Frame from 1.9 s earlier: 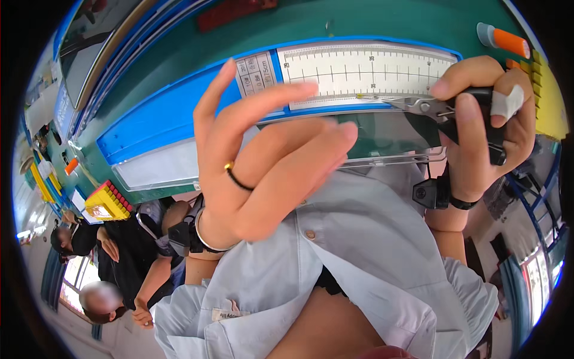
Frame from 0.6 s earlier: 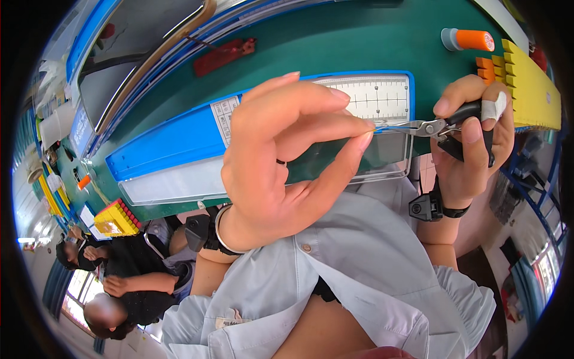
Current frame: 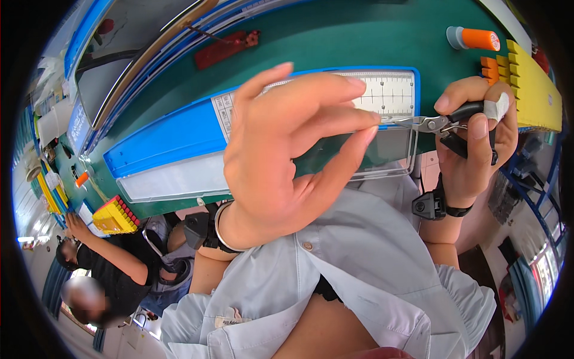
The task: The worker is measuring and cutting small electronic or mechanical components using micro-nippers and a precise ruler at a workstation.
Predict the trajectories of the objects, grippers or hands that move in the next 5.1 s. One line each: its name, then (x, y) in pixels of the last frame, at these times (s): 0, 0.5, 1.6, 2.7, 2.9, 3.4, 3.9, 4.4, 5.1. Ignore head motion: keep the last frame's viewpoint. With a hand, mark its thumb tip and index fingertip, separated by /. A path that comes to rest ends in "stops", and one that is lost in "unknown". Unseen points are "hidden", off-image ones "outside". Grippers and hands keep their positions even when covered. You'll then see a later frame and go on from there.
black-handled needle-nose pliers: (450, 124) (443, 121) (442, 122) (529, 142) (529, 136) (514, 335) (527, 266) (381, 156) (269, 195)
left hand: (356, 132)/(347, 78) (357, 194)/(363, 117) (354, 186)/(357, 119) (343, 177)/(352, 126) (347, 175)/(350, 128) (420, 267)/(488, 215) (193, 278)/(214, 261) (125, 186)/(119, 185) (121, 178)/(117, 180)
right hand: (478, 119)/(482, 118) (461, 113)/(479, 121) (453, 109)/(478, 122) (531, 124)/(539, 124) (535, 118)/(540, 118) unknown

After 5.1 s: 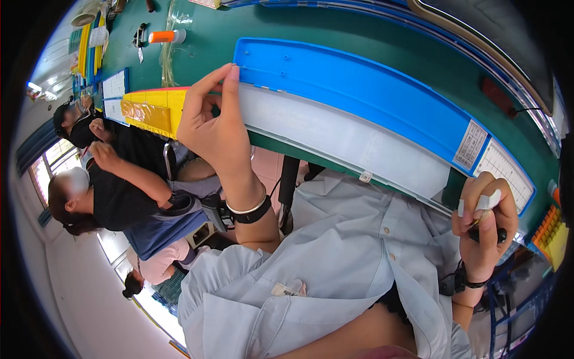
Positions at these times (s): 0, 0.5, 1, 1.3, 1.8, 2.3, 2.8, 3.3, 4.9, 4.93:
black-handled needle-nose pliers: (484, 226) (484, 227) (493, 232) (514, 231) (548, 230) (531, 222) (528, 211) (527, 210) (527, 215) (526, 215)
small fishing hook on line: hidden hidden hidden hidden (503, 172) (492, 174) (496, 184) (494, 182) (501, 190) (504, 192)
left hand: (235, 72)/(227, 70) (233, 71)/(206, 82) (260, 69)/(241, 79) (446, 146)/(459, 148) (502, 169)/(511, 176) (492, 173)/(504, 175) (495, 180)/(504, 175) (495, 176)/(501, 175) (490, 187)/(500, 190) (488, 189)/(501, 191)
right hand: (488, 213)/(480, 209) (490, 212)/(481, 208) (474, 216)/(475, 208) (502, 207)/(510, 205) (540, 218)/(555, 201) (526, 237)/(546, 217) (521, 228)/(538, 217) (521, 218)/(538, 220) (525, 219)/(537, 224) (525, 216)/(537, 225)

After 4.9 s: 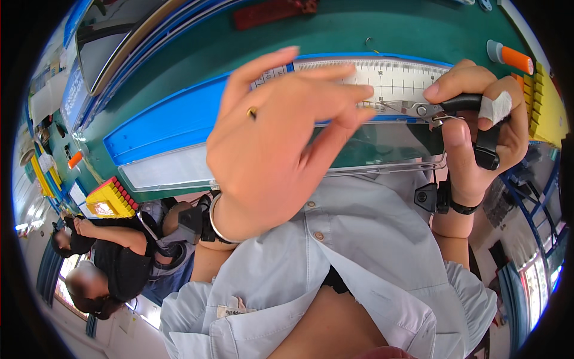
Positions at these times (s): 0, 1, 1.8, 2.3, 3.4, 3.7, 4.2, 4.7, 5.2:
black-handled needle-nose pliers: (445, 113) (434, 113) (441, 107) (495, 111) (488, 122) (484, 123) (476, 122) (474, 119) (499, 150)
small fishing hook on line: (370, 45) (370, 45) (370, 45) (451, 95) (437, 109) (437, 112) (430, 110) (425, 108) hidden
left hand: (352, 115)/(335, 117) (352, 168)/(356, 108) (321, 135)/(323, 112) (393, 101)/(434, 73) (404, 137)/(429, 82) (400, 190)/(412, 106) (398, 189)/(402, 110) (384, 182)/(401, 109) (379, 174)/(389, 104)
right hand: (439, 117)/(484, 117) (442, 94)/(479, 120) (457, 105)/(495, 111) (509, 145)/(517, 106) (512, 132)/(513, 122) (501, 123)/(511, 126) (492, 118)/(510, 128) (488, 114)/(507, 123) (507, 156)/(520, 143)

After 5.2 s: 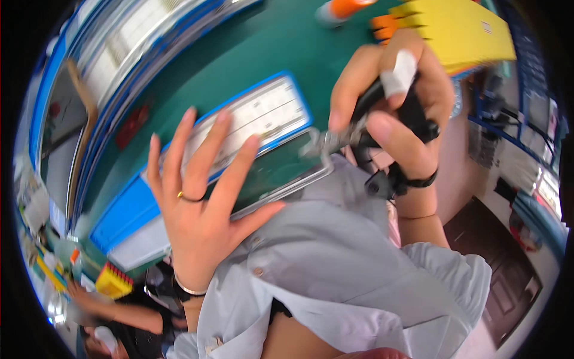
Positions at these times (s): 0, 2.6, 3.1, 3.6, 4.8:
black-handled needle-nose pliers: (366, 127) hidden (282, 130) (210, 183) (182, 254)
left hand: (277, 202)/(250, 141) (154, 306)/(167, 293) (127, 254)/(119, 275) (107, 251)/(98, 252) (103, 246)/(95, 250)

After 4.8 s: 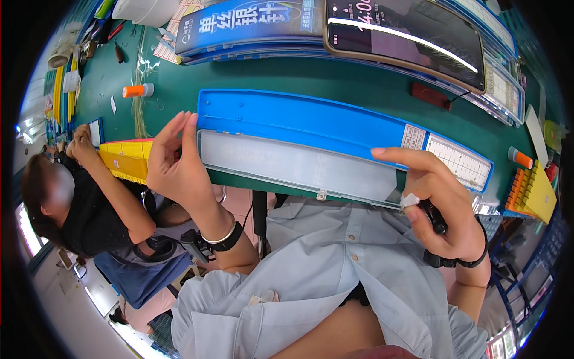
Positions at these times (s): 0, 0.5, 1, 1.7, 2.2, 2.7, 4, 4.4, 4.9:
black-handled needle-nose pliers: (432, 214) (430, 212) (434, 210) (435, 211) (434, 210) (475, 191) (486, 181) (483, 184) (477, 182)
small fishing hook on line: hidden hidden hidden hidden hidden hidden (429, 150) (437, 167) (441, 168)
left hand: (192, 119)/(179, 114) (196, 118)/(182, 118) (196, 119)/(180, 132) (194, 119)/(179, 142) (193, 118)/(178, 142) (337, 126)/(317, 134) (433, 153)/(437, 157) (438, 164)/(441, 172) (431, 164)/(435, 171)
right hand: (409, 207)/(411, 206) (408, 207)/(409, 210) (410, 207)/(415, 206) (412, 209)/(414, 205) (410, 208)/(412, 204) (456, 171)/(461, 165) (492, 190)/(503, 182) (480, 196)/(500, 191) (483, 190)/(496, 190)

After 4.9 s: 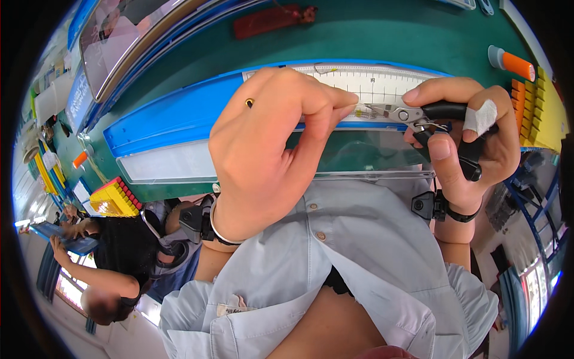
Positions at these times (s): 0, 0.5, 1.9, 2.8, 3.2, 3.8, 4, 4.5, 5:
black-handled needle-nose pliers: (423, 117) (433, 122) (430, 121) (469, 124) (470, 124) (473, 125) (472, 127) (485, 123) (479, 117)
small fishing hook on line: (362, 105) (372, 112) (368, 111) (361, 109) (361, 109) (361, 109) hidden hidden hidden
small fishing hook on line: (325, 71) (325, 71) (325, 71) (310, 86) (301, 73) (358, 51) (376, 62) (413, 91) (402, 91)
left hand: (334, 108)/(314, 125) (345, 180)/(349, 110) (332, 110)/(323, 93) (302, 80)/(306, 70) (289, 79)/(299, 72) (352, 65)/(351, 45) (365, 61)/(369, 54) (394, 98)/(404, 89) (384, 93)/(395, 88)
right hand: (434, 133)/(472, 124) (456, 108)/(482, 128) (451, 110)/(483, 122) (487, 121)/(508, 126) (488, 124)/(509, 127) (489, 125)/(510, 127) (490, 122)/(508, 124) (501, 119)/(514, 121) (495, 111)/(514, 116)

